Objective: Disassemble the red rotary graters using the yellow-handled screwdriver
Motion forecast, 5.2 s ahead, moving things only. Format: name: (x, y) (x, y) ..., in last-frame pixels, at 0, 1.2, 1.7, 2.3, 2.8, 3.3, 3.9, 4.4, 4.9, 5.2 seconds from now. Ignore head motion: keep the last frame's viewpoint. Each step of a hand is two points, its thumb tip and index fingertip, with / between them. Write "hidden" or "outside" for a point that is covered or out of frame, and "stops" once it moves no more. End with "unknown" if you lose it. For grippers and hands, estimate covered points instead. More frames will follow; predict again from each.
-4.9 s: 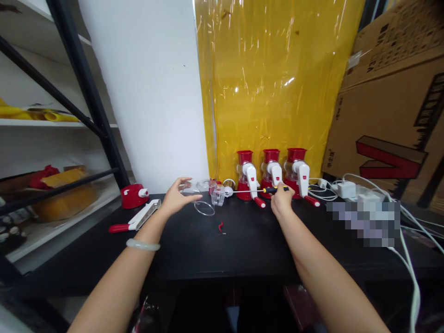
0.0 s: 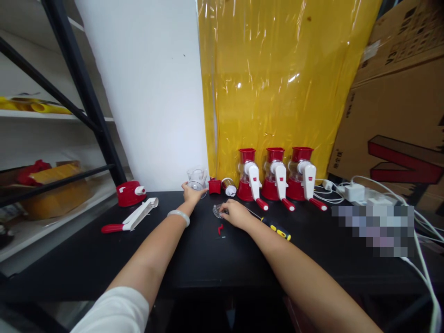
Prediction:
small clear plastic plate: (219, 211) (225, 204) (224, 207) (213, 215) (129, 198) (130, 210) hidden hidden (123, 216) (123, 216)
right hand: (222, 215)/(219, 213) (223, 203)/(223, 204) (222, 204)/(222, 204) (211, 213)/(209, 210) (214, 209)/(211, 205) (214, 210)/(211, 208) (214, 211)/(211, 210) (215, 207)/(213, 207) unknown

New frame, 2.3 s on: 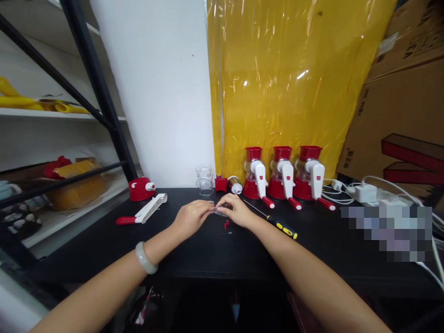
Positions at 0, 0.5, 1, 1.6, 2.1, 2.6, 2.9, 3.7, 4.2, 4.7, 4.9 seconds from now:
small clear plastic plate: (220, 211) (141, 193) (142, 204) hidden hidden (137, 209) stops
red grater base: (252, 191) (252, 191) (252, 191) (252, 191) (252, 191) (252, 191) (252, 191) (254, 194) (248, 195) (233, 195) (225, 203)
clear plastic grater housing: (250, 168) (250, 168) (250, 168) (250, 168) (250, 168) (250, 168) (250, 168) (253, 164) (257, 165) (232, 168) (225, 175)
red food pusher: (254, 153) (254, 153) (254, 153) (254, 153) (254, 153) (254, 153) (254, 153) (255, 152) (254, 154) (228, 149) (223, 158)
white crank with red grip: (262, 183) (262, 183) (262, 183) (262, 183) (262, 183) (262, 183) (258, 183) (251, 191) (246, 195) (210, 191) (199, 196)
metal grater drum: hidden hidden hidden hidden hidden hidden hidden hidden hidden (233, 165) (225, 173)
left hand: (212, 212)/(216, 210) (138, 195)/(134, 196) (139, 207)/(135, 208) (146, 208)/(144, 209) (179, 197)/(178, 198) (217, 206)/(218, 205) (224, 205)/(225, 204) (264, 179)/(248, 158) (263, 171)/(247, 164) (229, 169)/(218, 157) (220, 177)/(214, 164)

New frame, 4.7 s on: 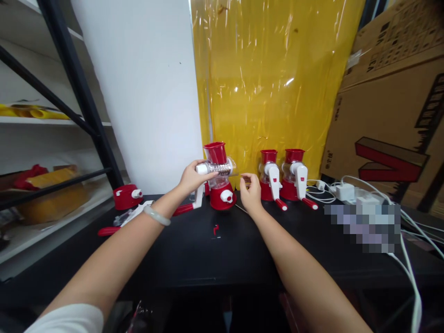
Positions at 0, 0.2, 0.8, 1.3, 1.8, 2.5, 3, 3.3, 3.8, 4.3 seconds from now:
red grater base: (222, 199) (214, 208) (225, 215) (229, 216) stops
clear plastic grater housing: (219, 173) (213, 180) (226, 187) (230, 188) (229, 183) stops
red food pusher: (216, 154) (211, 163) (226, 170) (231, 170) (233, 171) (201, 145) (205, 179) (205, 180) stops
white crank with red grip: (198, 196) (186, 201) (201, 203) (204, 205) (206, 200) stops
metal grater drum: (221, 169) (213, 177) (227, 185) (231, 186) stops
left hand: (217, 173)/(207, 162) (208, 182)/(203, 169) (220, 191)/(219, 174) (224, 191)/(221, 173) (228, 168)/(229, 162) (201, 145)/(199, 147) (211, 173)/(206, 175) (210, 186)/(209, 186) (208, 182)/(211, 182) (196, 183)/(199, 181)
right hand: (243, 180)/(241, 176) (239, 182)/(238, 180) (244, 179)/(238, 187) stops

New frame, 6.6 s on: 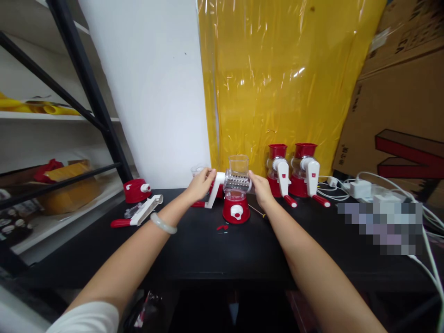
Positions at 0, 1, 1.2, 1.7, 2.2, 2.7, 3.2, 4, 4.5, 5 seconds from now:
white crank with red grip: (212, 193) (211, 191) (211, 190) (210, 191) (210, 197) (210, 201) (210, 202) (207, 201) (210, 200) (198, 205)
left hand: (214, 172)/(216, 176) (222, 179)/(221, 177) (220, 178)/(219, 176) (220, 178)/(219, 176) (225, 177)/(222, 177) (221, 171)/(221, 178) stops
right hand: (249, 172)/(243, 180) (239, 186)/(238, 182) (238, 186)/(239, 182) (239, 186)/(238, 183) (238, 186)/(237, 182) (239, 187)/(238, 182) (239, 186)/(239, 183) (239, 186)/(239, 182) (239, 186)/(238, 182) (252, 180)/(250, 177)

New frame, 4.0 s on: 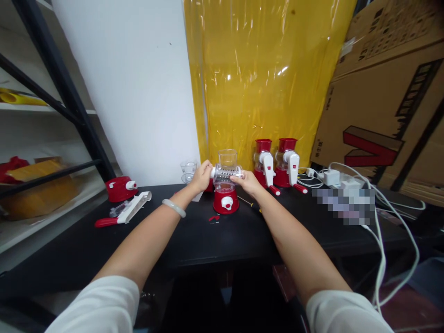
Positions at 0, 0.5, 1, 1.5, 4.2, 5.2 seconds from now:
white crank with red grip: (199, 193) (202, 193) (190, 198) (178, 204) (181, 211) (181, 211)
right hand: (230, 178)/(229, 175) (229, 178)/(228, 174) (241, 172)/(239, 170) (233, 177)/(232, 176) (231, 173)/(229, 171) (216, 158)/(222, 151)

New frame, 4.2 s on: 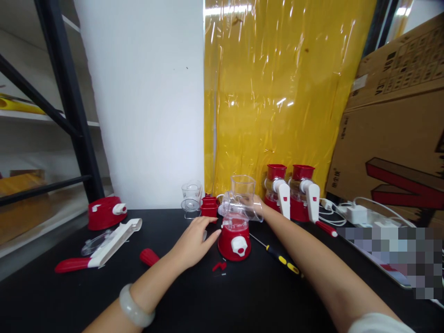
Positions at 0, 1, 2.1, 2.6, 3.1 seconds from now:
red grater base: (234, 244) (237, 244) (236, 239) (150, 238) (49, 237)
clear plastic grater housing: (242, 202) (241, 203) (258, 190) (259, 194) (251, 201)
left hand: (219, 231)/(219, 221) (234, 243)/(229, 225) (239, 236)/(229, 209) unknown
right hand: (240, 201)/(238, 198) (230, 185)/(236, 177) (264, 168)/(265, 156) (264, 169)/(265, 158) (253, 179)/(254, 166)

